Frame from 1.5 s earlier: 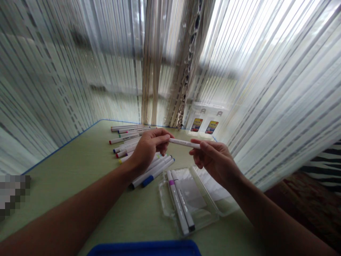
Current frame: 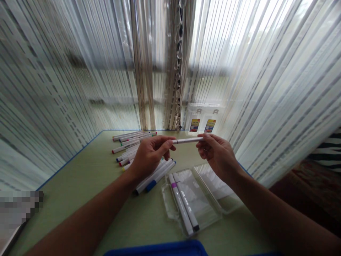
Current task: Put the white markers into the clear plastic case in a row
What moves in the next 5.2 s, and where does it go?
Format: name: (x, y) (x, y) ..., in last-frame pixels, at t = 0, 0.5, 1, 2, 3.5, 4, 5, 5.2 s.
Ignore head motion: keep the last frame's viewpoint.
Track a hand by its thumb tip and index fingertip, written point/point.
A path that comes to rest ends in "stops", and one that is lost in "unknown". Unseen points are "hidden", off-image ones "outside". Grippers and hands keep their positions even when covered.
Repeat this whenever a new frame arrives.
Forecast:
white marker with dark red end: (185, 140) (182, 145) (185, 154) (180, 146) (189, 142) (186, 143) (184, 155) (183, 155)
left hand: (175, 143)/(177, 141) (179, 148)/(177, 147) (184, 157)/(181, 157) (169, 141)/(171, 143) (179, 146)/(184, 140) (178, 145)/(179, 146) (184, 155)/(188, 157) (185, 157)/(188, 157)
right hand: (203, 134)/(199, 137) (195, 141)/(193, 144) (182, 159)/(186, 157) (192, 147)/(188, 146) (203, 133)/(201, 138) (202, 134)/(199, 139) (182, 158)/(186, 161) (182, 156)/(185, 160)

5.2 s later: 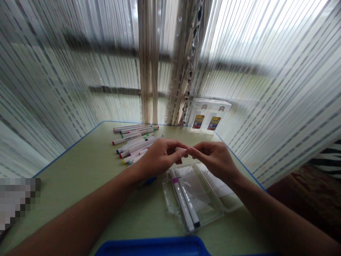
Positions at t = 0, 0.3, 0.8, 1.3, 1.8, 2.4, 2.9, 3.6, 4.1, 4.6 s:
white marker with dark red end: (186, 151) (187, 150) (189, 148) (187, 147) (183, 140) (185, 135) (190, 134) (186, 141) (189, 148) (189, 150)
left hand: (189, 153)/(191, 153) (190, 154)/(189, 152) (186, 149)/(183, 148) (185, 149)/(186, 148) (180, 140)/(176, 140) (174, 133)/(175, 134) (177, 136)/(181, 131) (182, 142)/(179, 141) (186, 152)/(182, 151) (188, 153)/(186, 152)
right hand: (186, 152)/(188, 156) (185, 153)/(187, 154) (189, 149)/(189, 149) (189, 151)/(190, 148) (198, 141)/(195, 140) (206, 132)/(200, 134) (208, 128)/(206, 133) (198, 139)/(197, 142) (189, 151)/(192, 150) (186, 153)/(192, 152)

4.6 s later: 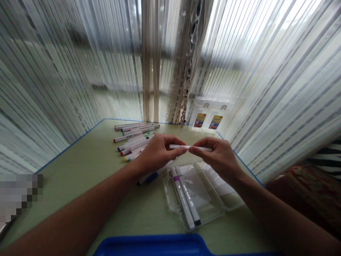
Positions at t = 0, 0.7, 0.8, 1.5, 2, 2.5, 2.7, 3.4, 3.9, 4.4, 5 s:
white marker with dark red end: (190, 148) (186, 139) (187, 139) (189, 133) (193, 132) (190, 135) (188, 136) (192, 147) (191, 149) (191, 147) (186, 143)
left hand: (189, 151)/(187, 150) (178, 138)/(178, 140) (176, 137)/(177, 139) (172, 132)/(178, 133) (180, 134)/(183, 130) (179, 136)/(180, 135) (181, 138)/(179, 137) (188, 150)/(184, 148) (189, 151)/(190, 150) (188, 148)/(186, 147) (178, 137)/(179, 138)
right hand: (188, 151)/(193, 150) (201, 136)/(195, 137) (202, 135)/(196, 136) (209, 129)/(202, 132) (210, 129)/(207, 132) (207, 131)/(204, 134) (201, 136)/(201, 136) (188, 150)/(194, 150) (187, 153)/(195, 154) (187, 152)/(191, 151) (192, 146)/(189, 144)

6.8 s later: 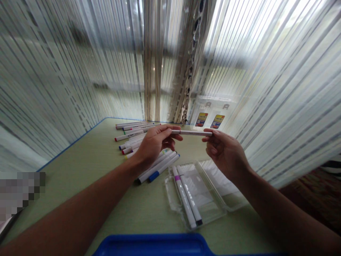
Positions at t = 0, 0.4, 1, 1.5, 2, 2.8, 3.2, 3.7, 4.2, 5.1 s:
white marker with dark red end: (191, 133) (192, 133) (189, 135) (188, 144) (190, 147) (187, 136) (189, 134) (186, 138) (187, 143) (197, 152)
left hand: (173, 130)/(181, 130) (175, 132)/(181, 131) (181, 134)/(181, 135) (188, 146)/(182, 145) (190, 149)/(186, 147) (173, 132)/(178, 134) (175, 131)/(177, 132) (182, 133)/(179, 131) (189, 135)/(187, 134) (202, 163)/(208, 150)
right hand: (212, 130)/(206, 131) (212, 131)/(207, 131) (206, 134)/(203, 135) (192, 146)/(196, 146) (189, 150)/(194, 150) (205, 135)/(200, 136) (205, 133)/(203, 134) (190, 147)/(191, 147) (186, 154)/(187, 153) (188, 155)/(190, 154)

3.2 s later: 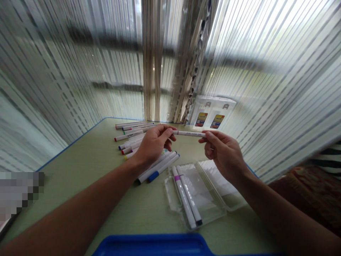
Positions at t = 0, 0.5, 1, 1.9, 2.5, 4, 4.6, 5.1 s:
white marker with dark red end: (189, 134) (186, 138) (187, 142) (197, 152) (196, 152) (189, 155) (189, 156) (199, 141)
left hand: (174, 131)/(177, 132) (182, 133)/(179, 131) (189, 135)/(187, 134) (202, 163)/(208, 150) (202, 162)/(207, 149) (187, 157)/(191, 157) (187, 157)/(191, 158) (186, 149)/(186, 149)
right hand: (205, 133)/(203, 134) (190, 147)/(191, 147) (186, 154)/(187, 153) (187, 155)/(190, 154) (189, 154)/(189, 153) (189, 161)/(193, 157) (189, 161)/(192, 157) (204, 136)/(208, 140)

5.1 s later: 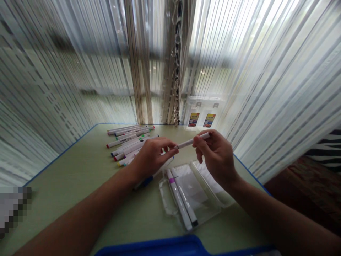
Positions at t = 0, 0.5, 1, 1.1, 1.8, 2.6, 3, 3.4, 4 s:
white marker with dark red end: (190, 142) (178, 139) (188, 157) (190, 168) (190, 194) (188, 191) (187, 190) (192, 194) (188, 193)
left hand: (178, 151)/(179, 151) (165, 131)/(169, 135) (175, 140)/(176, 144) (182, 145)/(181, 146) (173, 135)/(175, 136) (228, 187)/(224, 184) (210, 242)/(213, 217) (199, 233)/(205, 219) (196, 225)/(203, 212)
right hand: (194, 138)/(198, 141) (190, 139)/(192, 144) (181, 152)/(178, 152) (180, 154)/(175, 149) (178, 171)/(177, 162) unknown

